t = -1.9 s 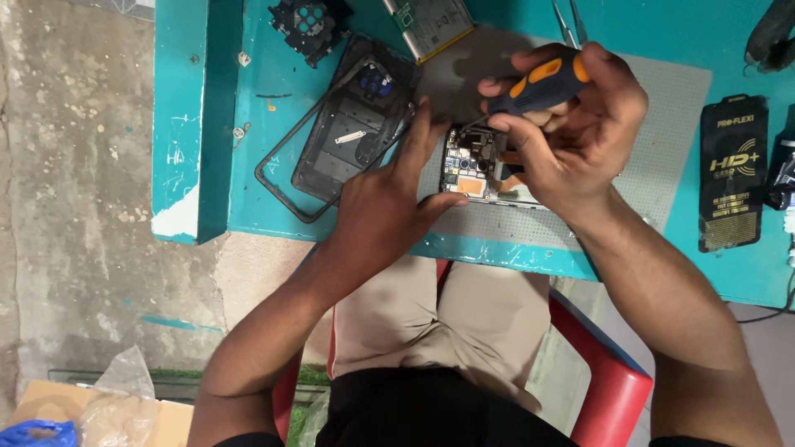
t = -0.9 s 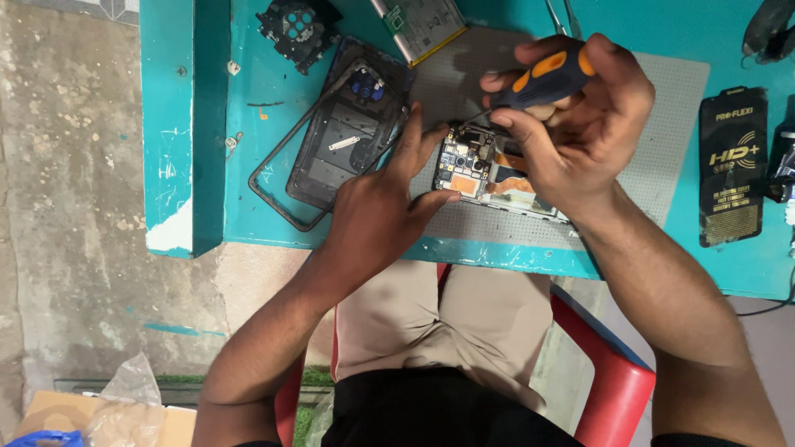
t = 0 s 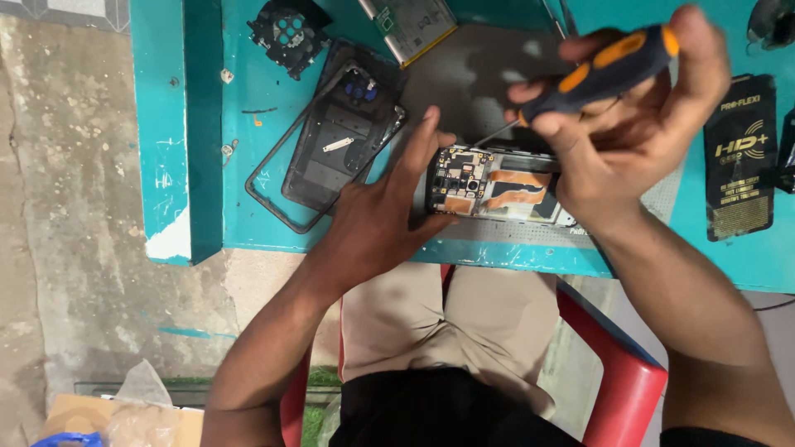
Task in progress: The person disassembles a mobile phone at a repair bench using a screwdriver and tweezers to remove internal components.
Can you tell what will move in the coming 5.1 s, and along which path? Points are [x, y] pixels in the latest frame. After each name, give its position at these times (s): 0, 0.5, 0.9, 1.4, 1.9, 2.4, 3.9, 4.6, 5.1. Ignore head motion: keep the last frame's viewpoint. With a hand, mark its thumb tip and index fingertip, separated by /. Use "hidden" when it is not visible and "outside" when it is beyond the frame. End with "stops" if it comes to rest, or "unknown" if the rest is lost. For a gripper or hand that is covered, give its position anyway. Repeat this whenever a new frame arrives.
black and orange screwdriver: [571, 89] [526, 120] [503, 124] [495, 125] [491, 125] [492, 124] [462, 130] [468, 131] [472, 120]
opened phone with exposed circuit board: [504, 185] [501, 184] [496, 182] [494, 182] [494, 182] [495, 181] [493, 191] [491, 196] [489, 197]
left hand: [451, 224]/[424, 112] [453, 226]/[415, 107] [452, 224]/[402, 99] [453, 225]/[400, 98] [454, 224]/[401, 100] [454, 224]/[402, 99] [453, 222]/[395, 94] [447, 202]/[408, 103] [431, 174]/[415, 110]
right hand: [545, 116]/[680, 37] [505, 134]/[603, 80] [487, 142]/[563, 92] [483, 139]/[549, 96] [477, 143]/[543, 101] [478, 143]/[545, 102] [477, 134]/[484, 100] [473, 133]/[499, 101] [467, 132]/[496, 86]

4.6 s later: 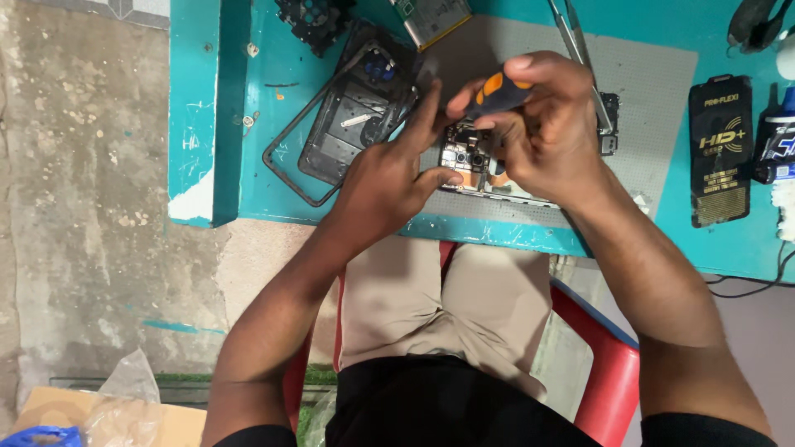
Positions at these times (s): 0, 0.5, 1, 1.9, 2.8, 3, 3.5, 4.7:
black and orange screwdriver: [484, 99] [490, 87] [482, 93] [466, 112] [473, 93] [478, 92] [456, 92] [464, 91]
left hand: [456, 177]/[425, 78] [443, 148]/[431, 85] [433, 136]/[438, 97] [441, 131]/[449, 118] [437, 125]/[448, 104] [437, 125]/[449, 102] [441, 119]/[440, 106] [440, 118]/[442, 109]
right hand: [486, 105]/[517, 64] [482, 102]/[516, 49] [458, 124]/[507, 55] [458, 126]/[482, 79] [457, 112]/[499, 63] [469, 105]/[503, 64] [451, 111]/[466, 53] [445, 121]/[471, 52]

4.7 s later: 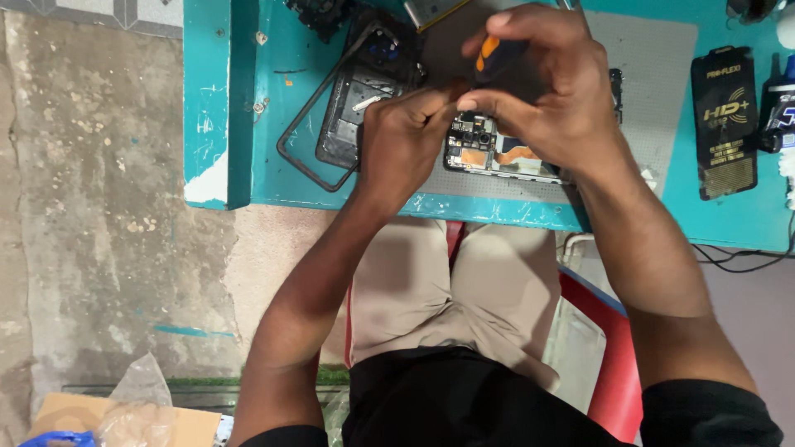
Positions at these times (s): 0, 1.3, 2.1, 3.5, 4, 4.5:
black and orange screwdriver: [487, 65] [489, 58] [491, 64] [489, 77] [496, 76] [502, 74]
left hand: [455, 100]/[457, 92] [454, 100]/[449, 99] [465, 99]/[464, 82] [454, 95]/[465, 83] [433, 106]/[456, 75] [440, 115]/[455, 82]
right hand: [465, 99]/[498, 24] [484, 70]/[503, 33] [484, 93]/[503, 45] [516, 76]/[517, 57] unknown

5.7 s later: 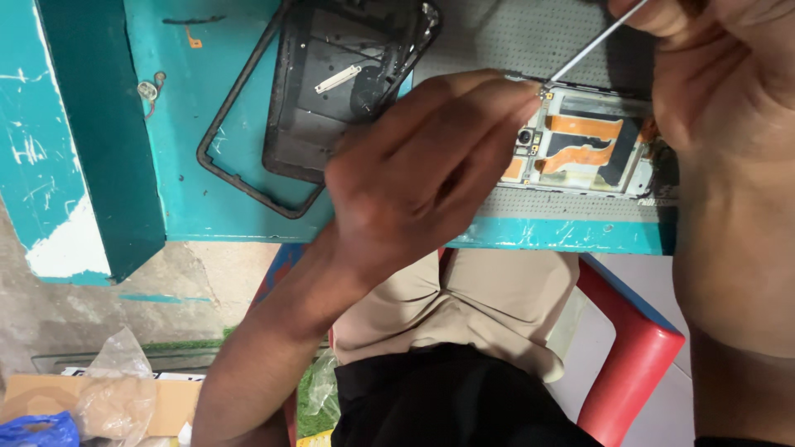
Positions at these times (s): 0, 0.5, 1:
black and orange screwdriver: [621, 20] [658, 7] outside
left hand: [516, 104]/[518, 88] [486, 156]/[486, 78] [497, 200]/[469, 86]
right hand: [658, 30]/[643, 5] outside outside

